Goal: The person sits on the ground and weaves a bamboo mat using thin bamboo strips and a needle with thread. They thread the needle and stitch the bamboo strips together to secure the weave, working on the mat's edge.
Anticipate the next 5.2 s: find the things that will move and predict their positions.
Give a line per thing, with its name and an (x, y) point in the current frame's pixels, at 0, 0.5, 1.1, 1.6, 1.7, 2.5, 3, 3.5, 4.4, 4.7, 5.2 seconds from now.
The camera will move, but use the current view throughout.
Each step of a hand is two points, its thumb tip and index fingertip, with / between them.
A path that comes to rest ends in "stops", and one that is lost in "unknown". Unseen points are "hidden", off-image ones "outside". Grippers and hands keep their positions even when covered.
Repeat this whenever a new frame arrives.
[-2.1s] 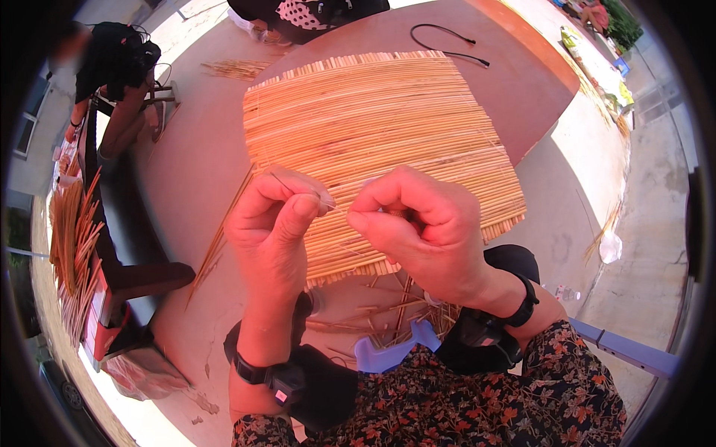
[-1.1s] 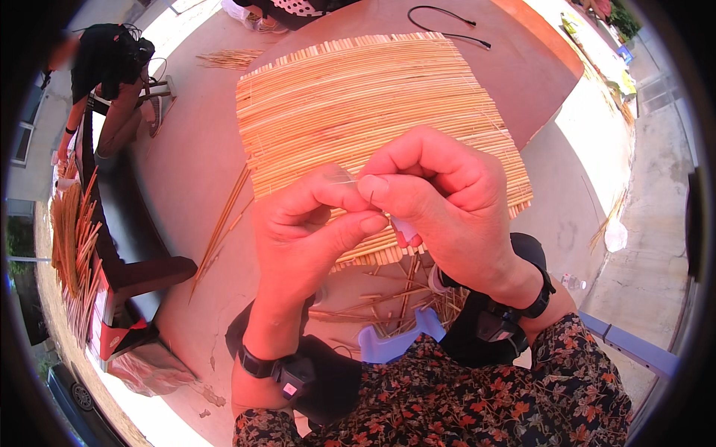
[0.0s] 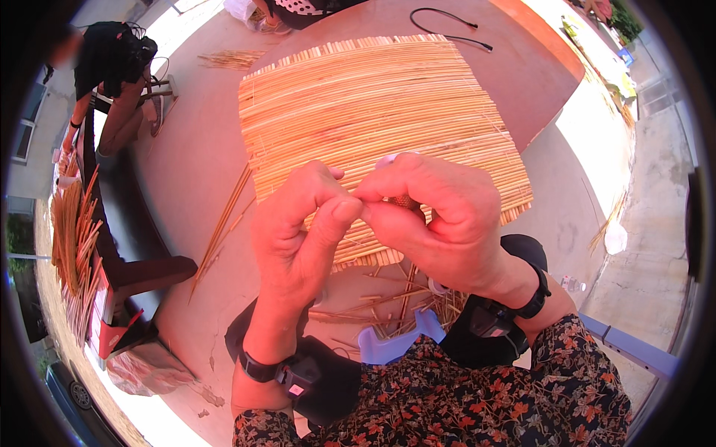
metal sewing needle: hidden hidden (370, 192) hidden hidden hidden (362, 213) hidden hidden hidden (316, 131)
white thread: (361, 202) (353, 189) (348, 175) (356, 185) (354, 186) (354, 202) (359, 189) (351, 192) hidden hidden (310, 390)
left hand: (364, 212)/(346, 209) (355, 199)/(349, 195) (302, 179)/(294, 171) (348, 199)/(335, 180) (346, 197)/(333, 177) (348, 198)/(338, 197) (357, 203)/(347, 191) (355, 205)/(356, 182) (307, 174)/(311, 180) (320, 160)/(324, 161) (319, 150)/(326, 150)
right hand: (372, 203)/(368, 199) (370, 198)/(372, 194) (381, 185)/(384, 184) (378, 193)/(388, 195) (378, 194)/(387, 196) (374, 205)/(381, 205) (375, 202)/(381, 200) (377, 202)/(383, 199) outside/(463, 430) outside outside

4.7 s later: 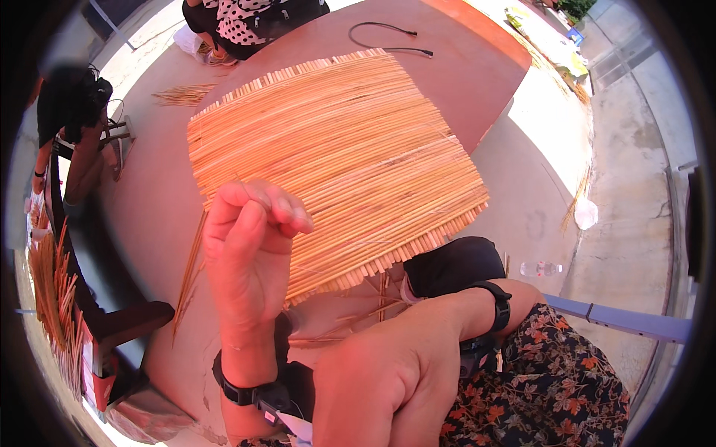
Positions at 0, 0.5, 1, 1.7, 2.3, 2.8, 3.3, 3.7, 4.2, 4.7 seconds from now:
metal sewing needle: hidden (245, 180) (241, 182) (260, 184) (363, 231) (374, 247) (345, 210) (261, 177) (258, 207) (285, 218)
white thread: hidden (270, 422) (274, 424) (271, 414) (268, 406) (263, 408) (261, 405) (258, 324) (256, 316) (265, 316)
left hand: (252, 207)/(256, 208) (251, 198)/(257, 197) (246, 200)/(251, 197) (269, 207)/(278, 209) (365, 257)/(365, 252) (377, 271)/(372, 263) (355, 236)/(354, 234) (261, 188)/(265, 186) (260, 224)/(263, 218) (284, 235)/(286, 227)
right hand: outside outside outside outside outside outside (333, 441)/(343, 430) (282, 254)/(284, 255) (315, 231)/(316, 225) (319, 224)/(318, 222)

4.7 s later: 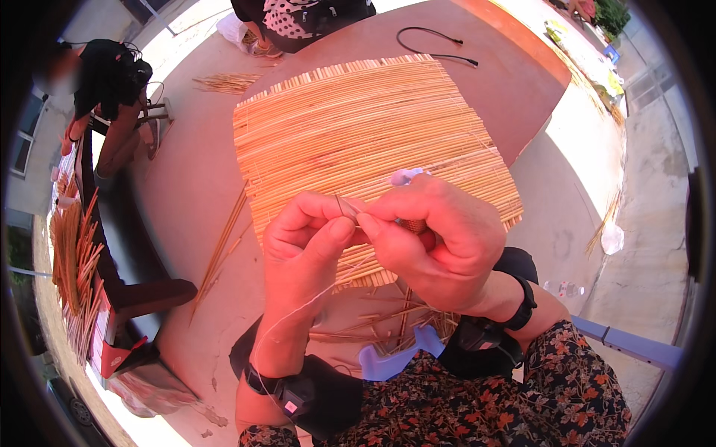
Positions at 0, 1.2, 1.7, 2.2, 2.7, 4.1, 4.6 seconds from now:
metal sewing needle: (340, 208) (347, 216) (345, 217) (348, 218) (343, 219) (351, 215) (345, 255)
white thread: (313, 299) (320, 309) (321, 307) (322, 306) (323, 306) (323, 306) (299, 295)
left hand: (338, 224)/(340, 217) (350, 232)/(344, 222) (350, 233)/(343, 223) (351, 235)/(345, 225) (349, 234)/(343, 224) (353, 236)/(347, 226) (331, 225)/(327, 200)

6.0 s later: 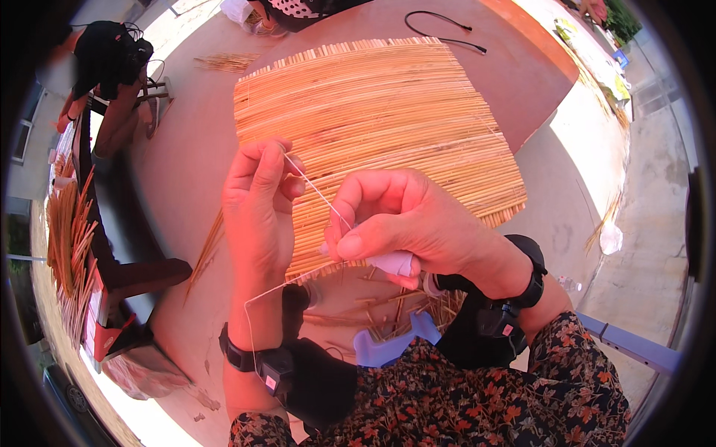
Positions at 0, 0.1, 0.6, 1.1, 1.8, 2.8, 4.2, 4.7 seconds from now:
metal sewing needle: (346, 264) (363, 284) (409, 343) (435, 375) (461, 427) hidden hidden (503, 335)
white thread: (318, 193) (318, 199) (381, 328) (378, 402) outside (300, 386) (383, 354) (439, 349)
left hand: (271, 149)/(279, 148) (265, 150)/(272, 148) (328, 335)/(328, 336) (350, 419)/(349, 413) outside (257, 432)/(259, 431) (294, 428)/(292, 430) (361, 423)/(356, 424)
right hand: (350, 250)/(341, 233) (362, 259)/(332, 220) (453, 307)/(427, 246) (456, 371)/(445, 367) (469, 411)/(438, 430) (498, 109)/(497, 128) (533, 188)/(534, 193) (511, 338)/(515, 336)

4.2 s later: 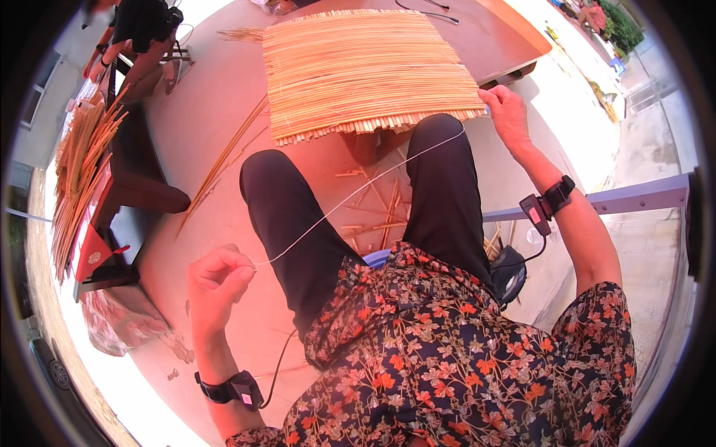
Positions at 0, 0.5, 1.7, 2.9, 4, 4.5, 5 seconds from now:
woven bamboo mat: (365, 68) (365, 68) (363, 82) (378, 61) (288, 119) (296, 162) (294, 169)
metal sewing needle: hidden (476, 201) (401, 220) hidden hidden hidden hidden
white thread: (356, 192) (408, 182) (494, 173) (509, 190) (457, 183) (268, 226) (240, 230)
left hand: (254, 270)/(251, 274) (327, 265)/(322, 267) (263, 139)/(248, 127) (267, 106)/(285, 79) (234, 236)/(238, 218) (286, 275)/(280, 264) (211, 270)/(214, 274)
right hand: (487, 91)/(492, 100) (486, 205)/(489, 203) (408, 220)/(410, 228) (386, 239)/(384, 242) (407, 292)/(408, 293) (292, 221)/(295, 229) (255, 227)/(258, 233)

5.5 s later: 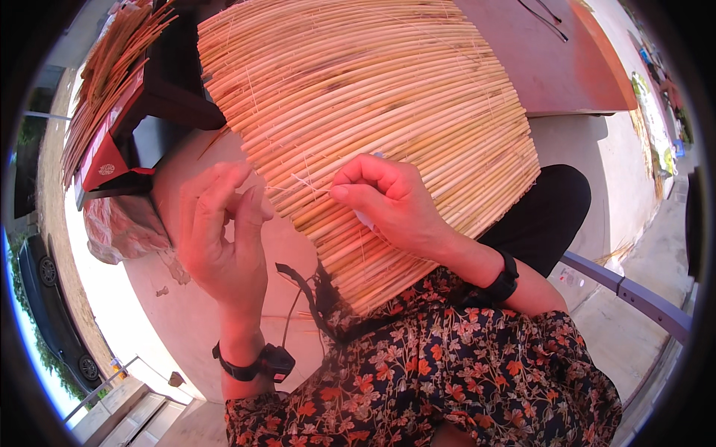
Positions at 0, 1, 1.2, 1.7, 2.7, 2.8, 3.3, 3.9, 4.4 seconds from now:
white thread: (313, 187) (349, 212) (342, 194) (336, 192) (357, 201) (356, 200) (358, 203) (360, 204) (370, 195)
left hand: (259, 188)/(251, 165) (329, 201)/(328, 201) (339, 203)/(340, 198) (330, 200)/(338, 200) (349, 210)/(346, 216) (349, 210)/(346, 216) (348, 211)/(351, 212) (358, 215)/(356, 207) (337, 204)/(342, 208)
right hand: (337, 189)/(338, 195) (373, 214)/(358, 218) (367, 209)/(340, 189) (362, 224)/(347, 190) (388, 200)/(389, 189) (383, 200)/(381, 194) (372, 204)/(374, 202) (379, 207)/(378, 201) (398, 185)/(391, 187)

